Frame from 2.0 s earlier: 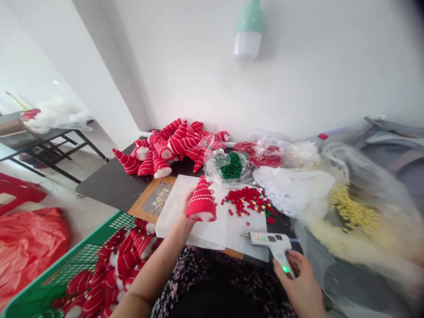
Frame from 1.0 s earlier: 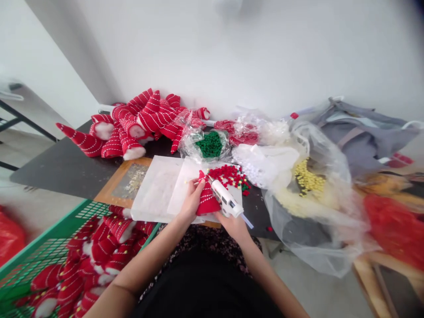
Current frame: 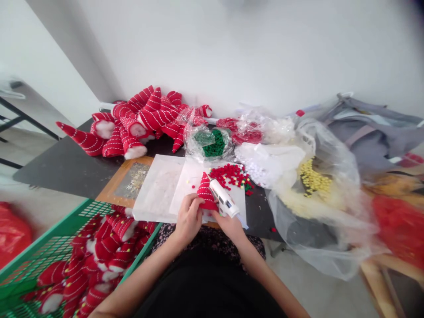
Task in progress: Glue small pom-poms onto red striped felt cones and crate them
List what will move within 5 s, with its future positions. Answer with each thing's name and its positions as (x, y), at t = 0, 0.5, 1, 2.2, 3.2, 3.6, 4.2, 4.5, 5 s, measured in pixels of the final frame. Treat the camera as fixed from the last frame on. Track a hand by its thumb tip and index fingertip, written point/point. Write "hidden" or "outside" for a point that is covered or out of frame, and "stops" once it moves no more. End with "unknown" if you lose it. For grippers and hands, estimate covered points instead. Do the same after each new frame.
red striped felt cone: (206, 193) (209, 193) (208, 196) hidden (216, 196) stops
white hot glue gun: (224, 199) (228, 198) (251, 205) (236, 203) (248, 235) (255, 233) (257, 229) (256, 229) (251, 230)
left hand: (195, 207)/(205, 202) (202, 207)/(210, 207) (194, 193)/(194, 187) unknown
right hand: (212, 208)/(214, 202) (214, 205)/(217, 200) (235, 208)/(235, 205) (220, 211)/(224, 203) (240, 239)/(238, 242) (245, 236)/(242, 242) (247, 231)/(244, 242) (246, 231)/(244, 242) (241, 233)/(245, 248)

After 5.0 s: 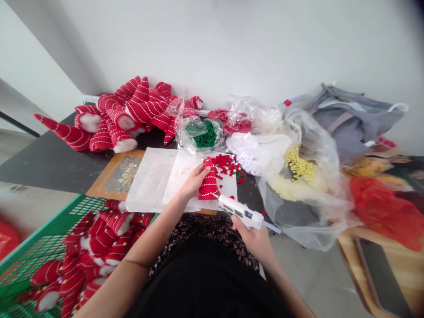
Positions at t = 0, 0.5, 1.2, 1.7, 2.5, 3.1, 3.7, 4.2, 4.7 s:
white hot glue gun: (241, 213) (245, 210) (243, 210) (244, 203) (240, 215) (248, 216) (243, 205) (248, 204) (242, 203)
left hand: (213, 167)/(212, 168) (212, 167)/(211, 167) (212, 168)/(211, 168) (209, 171)/(210, 167) (220, 172)/(216, 171) (218, 171)/(215, 169) (212, 172)/(212, 168) (215, 174)/(215, 170) (218, 176)/(216, 172)
right hand: (232, 216)/(235, 229) (236, 213)/(234, 214) (234, 211)/(235, 216) (235, 205)/(235, 220) (231, 216)/(232, 221) (239, 216)/(242, 223) (236, 208)/(234, 210) (239, 207)/(238, 210) (234, 207)/(234, 211)

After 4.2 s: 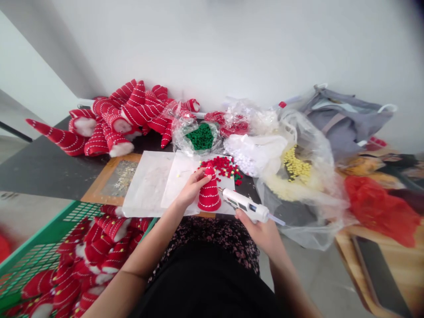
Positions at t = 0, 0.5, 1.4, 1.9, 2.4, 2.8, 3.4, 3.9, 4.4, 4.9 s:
white hot glue gun: (246, 206) (240, 206) (237, 207) (248, 207) (244, 204) (246, 205) (236, 199) (238, 197) (237, 200) (241, 190)
left hand: (213, 176)/(212, 172) (216, 178)/(214, 175) (217, 179)/(215, 176) (214, 176)/(212, 174) (214, 177)/(212, 174) (212, 174)/(211, 173) (212, 173)/(209, 175) (213, 173)/(209, 176) (210, 170)/(205, 176) (201, 165)/(198, 170)
right hand: (237, 209)/(236, 212) (233, 210)/(232, 213) (231, 211)/(230, 213) (239, 210)/(239, 216) (236, 208)/(237, 216) (238, 208)/(236, 209) (228, 203)/(227, 202) (230, 200)/(230, 204) (231, 202)/(234, 206) (240, 192)/(248, 203)

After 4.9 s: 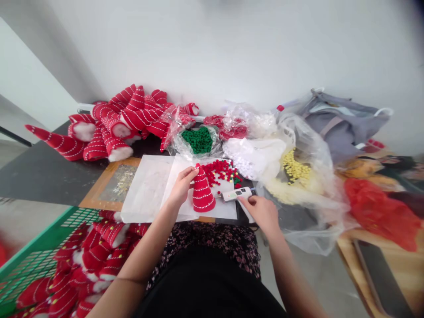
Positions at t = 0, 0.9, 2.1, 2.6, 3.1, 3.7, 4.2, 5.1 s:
small yellow pom-pom: hidden (215, 177) (199, 180) (200, 180) (202, 179) stops
right hand: (240, 196)/(248, 207) (215, 177)/(214, 176) (209, 192)/(208, 193) (238, 173)/(234, 175) (237, 171)/(233, 170) (214, 184)/(211, 188) (218, 177)/(214, 179) (209, 195)/(208, 200)

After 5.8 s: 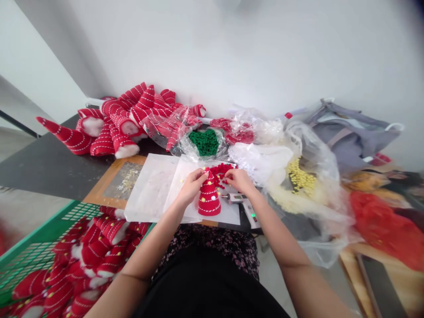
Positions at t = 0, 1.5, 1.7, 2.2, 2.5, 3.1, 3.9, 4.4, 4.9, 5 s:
small green pom-pom: hidden hidden hidden (208, 150) (212, 150) (212, 158) (214, 176) (213, 178) stops
right hand: (227, 179)/(224, 180) (210, 192)/(207, 197) (209, 192)/(207, 197) (210, 153)/(206, 152) (212, 152)/(209, 151) (219, 191)/(211, 194) (217, 176)/(209, 174) (220, 177)/(217, 176) (221, 179)/(212, 180) (226, 174)/(217, 175)

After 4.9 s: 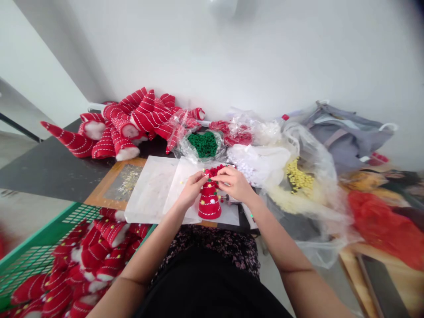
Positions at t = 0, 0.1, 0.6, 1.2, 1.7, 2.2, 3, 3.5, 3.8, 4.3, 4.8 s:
red striped felt cone with white stuffing: (124, 144) (124, 144) (124, 144) (124, 144) (124, 144) (124, 144) (124, 144) (144, 165) (157, 178) (195, 188) (199, 189)
left hand: (212, 176)/(207, 181) (212, 176)/(207, 181) (211, 175)/(206, 181) (211, 176)/(207, 182) (211, 177)/(206, 182) (206, 178)/(201, 182) (88, 188)/(88, 191) unknown
right hand: (219, 179)/(210, 181) (224, 175)/(216, 175) (229, 186)/(219, 184) (221, 198)/(207, 197) (221, 198)/(207, 196) (240, 186)/(232, 183) (254, 204)/(258, 203) (244, 212)/(251, 211) (244, 211)/(255, 206) (235, 217)/(230, 216) (235, 210)/(228, 212)

